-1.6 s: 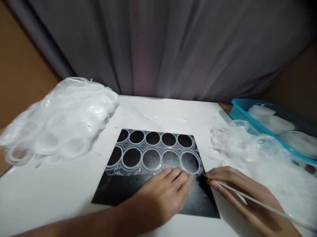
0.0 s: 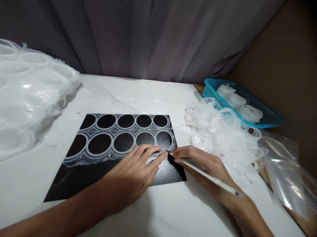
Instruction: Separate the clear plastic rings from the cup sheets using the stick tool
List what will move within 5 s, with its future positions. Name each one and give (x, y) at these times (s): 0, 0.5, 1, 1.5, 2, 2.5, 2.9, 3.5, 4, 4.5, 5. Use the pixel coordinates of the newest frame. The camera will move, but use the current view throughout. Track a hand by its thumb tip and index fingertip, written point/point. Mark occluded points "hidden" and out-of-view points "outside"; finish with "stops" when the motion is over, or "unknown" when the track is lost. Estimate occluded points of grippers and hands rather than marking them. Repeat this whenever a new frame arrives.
white stick tool: (206, 174) (199, 185) (194, 102) (190, 138) (182, 151) (181, 156) (173, 174) (174, 169) (171, 169) (179, 119) (195, 89)
small bunch of clear plastic rings: hidden hidden (168, 104) (164, 129) (152, 140) (152, 141) (150, 139) (149, 138) (149, 137) (152, 110) (168, 88)
left hand: (154, 166)/(167, 152) (157, 166)/(167, 152) (157, 169)/(171, 156) (145, 177)/(152, 155) (142, 175)/(147, 153) (142, 175)/(147, 154) (141, 173)/(146, 157) (142, 174)/(147, 157) (138, 170)/(148, 155) (135, 172)/(148, 156) (134, 170)/(148, 156)
right hand: (183, 163)/(174, 160) (178, 159)/(163, 146) (180, 95)/(171, 89) (167, 133)/(162, 132) (154, 152)/(150, 151) (155, 156)/(147, 155) (157, 157)/(138, 147) (151, 154)/(142, 145) (154, 151)/(140, 140) (166, 109)/(155, 102) (175, 83)/(170, 82)

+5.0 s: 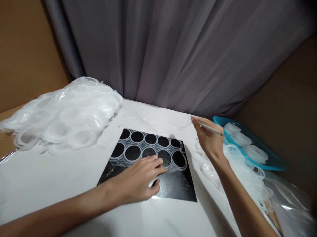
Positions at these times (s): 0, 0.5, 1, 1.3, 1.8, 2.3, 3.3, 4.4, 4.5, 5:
white stick tool: (208, 128) (179, 167) (176, 168) (176, 167) (176, 168) (175, 175) (162, 165) (156, 166) (156, 168) (150, 179)
small bunch of clear plastic rings: (188, 122) (153, 150) (151, 154) (150, 154) (150, 155) (149, 155) (138, 154) (135, 154) (135, 154) (133, 150)
left hand: (158, 179)/(169, 171) (142, 182)/(152, 167) (141, 182)/(149, 166) (142, 181)/(150, 166) (144, 182)/(150, 166) (144, 182)/(149, 167) (144, 198)/(149, 181) (140, 185)/(132, 164) (140, 183)/(133, 165) (138, 177)/(133, 164)
right hand: (194, 121)/(190, 119) (161, 157)/(159, 150) (155, 163)/(154, 163) (156, 163)/(154, 163) (156, 165)/(154, 165) (156, 169)/(150, 166) (143, 162)/(139, 159) (137, 164)/(132, 162) (138, 166)/(130, 162) (140, 163)/(125, 152)

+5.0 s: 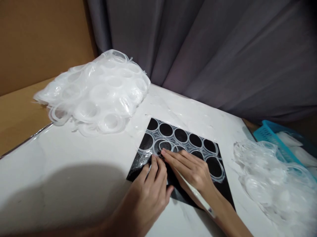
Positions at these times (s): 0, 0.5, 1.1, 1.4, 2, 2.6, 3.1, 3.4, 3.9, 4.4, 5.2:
white stick tool: (193, 190) (209, 125) (233, 165) (239, 172) (178, 153) (176, 154) (168, 178) (168, 152) (219, 139) (229, 176) (237, 205)
small bunch of clear plastic rings: (167, 147) (183, 107) (194, 141) (194, 146) (150, 140) (149, 141) (148, 138) (142, 134) (185, 117) (199, 163) (206, 193)
left hand: (173, 181)/(165, 162) (172, 180)/(165, 162) (171, 183)/(165, 163) (171, 188)/(169, 168) (145, 171)/(148, 155) (144, 171)/(148, 154) (140, 172)/(147, 156) (140, 171)/(149, 156) (137, 165)/(148, 155) (145, 153)/(147, 150) (155, 169)/(155, 159)
right hand: (173, 162)/(162, 149) (191, 111)/(186, 103) (204, 153)/(203, 144) (208, 158)/(206, 152) (153, 150)/(149, 148) (152, 151)/(148, 150) (151, 157)/(139, 145) (155, 140)/(145, 130) (197, 126)/(193, 120) (206, 170)/(197, 166) (218, 216)/(205, 203)

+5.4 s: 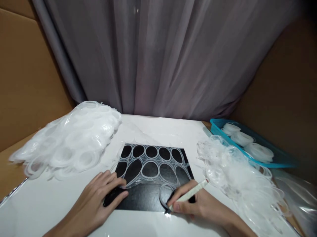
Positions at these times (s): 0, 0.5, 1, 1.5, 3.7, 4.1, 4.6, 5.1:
white stick tool: (187, 196) (188, 197) (194, 190) (201, 210) (244, 173) (208, 193) (197, 210) (222, 166)
clear plastic ring sheet: (151, 161) (150, 161) (156, 159) (155, 161) (155, 175) stops
small bunch of clear plastic rings: (167, 196) (167, 196) (167, 190) (171, 207) (201, 164) (193, 165) (181, 166) (195, 156)
left hand: (125, 192)/(125, 187) (116, 191)/(128, 182) (126, 182)/(136, 180) (131, 190)/(140, 179) unknown
right hand: (173, 210)/(169, 207) (173, 209)/(169, 207) (176, 196)/(172, 194) (180, 221)/(173, 218) (214, 164)/(211, 159) (194, 170)/(186, 160) (185, 184)/(174, 171) (202, 155)/(196, 151)

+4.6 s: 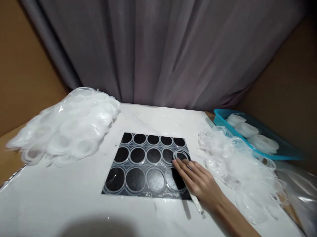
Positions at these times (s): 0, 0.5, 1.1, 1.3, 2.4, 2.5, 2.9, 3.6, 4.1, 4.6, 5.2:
white stick tool: (194, 199) (224, 156) (214, 165) (215, 166) (213, 188) (210, 170) (216, 126) (199, 165) (198, 166) (198, 167) (197, 189)
small bunch of clear plastic rings: (180, 157) (196, 147) (187, 157) (187, 157) (184, 155) (183, 146) (203, 112) (174, 155) (174, 158) (173, 157) (171, 157)
right hand: (184, 173)/(172, 161) (202, 146)/(197, 141) (194, 165)/(191, 166) (194, 166)/(191, 167) (195, 166)/(184, 156) (195, 157)/(185, 148) (201, 121)/(195, 117) (178, 162)/(174, 161) (179, 165)/(178, 166) (179, 166)/(175, 166) (179, 174)/(166, 163)

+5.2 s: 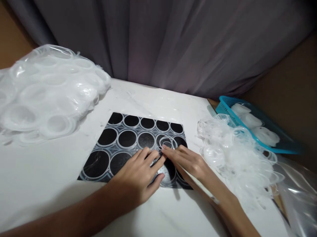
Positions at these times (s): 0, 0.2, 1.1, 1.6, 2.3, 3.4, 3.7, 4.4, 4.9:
white stick tool: (194, 180) (193, 161) (182, 157) (173, 156) (171, 157) (176, 152) (179, 153) (177, 162) (173, 172)
small bunch of clear plastic rings: (167, 143) (163, 135) (141, 162) (140, 162) (139, 160) (151, 140) (151, 140) (151, 141) (148, 142)
left hand: (162, 173)/(167, 159) (162, 173)/(169, 156) (142, 175)/(146, 160) (141, 160)/(140, 160) (144, 162)/(141, 162) (137, 169)/(147, 153) stops
right hand: (175, 162)/(162, 149) (175, 143)/(162, 132) (156, 160)/(159, 150) (156, 158)/(154, 148) (155, 158)/(153, 152) (152, 150)/(154, 144) (153, 151)/(152, 148) (154, 155)/(148, 153) (155, 157)/(142, 146)

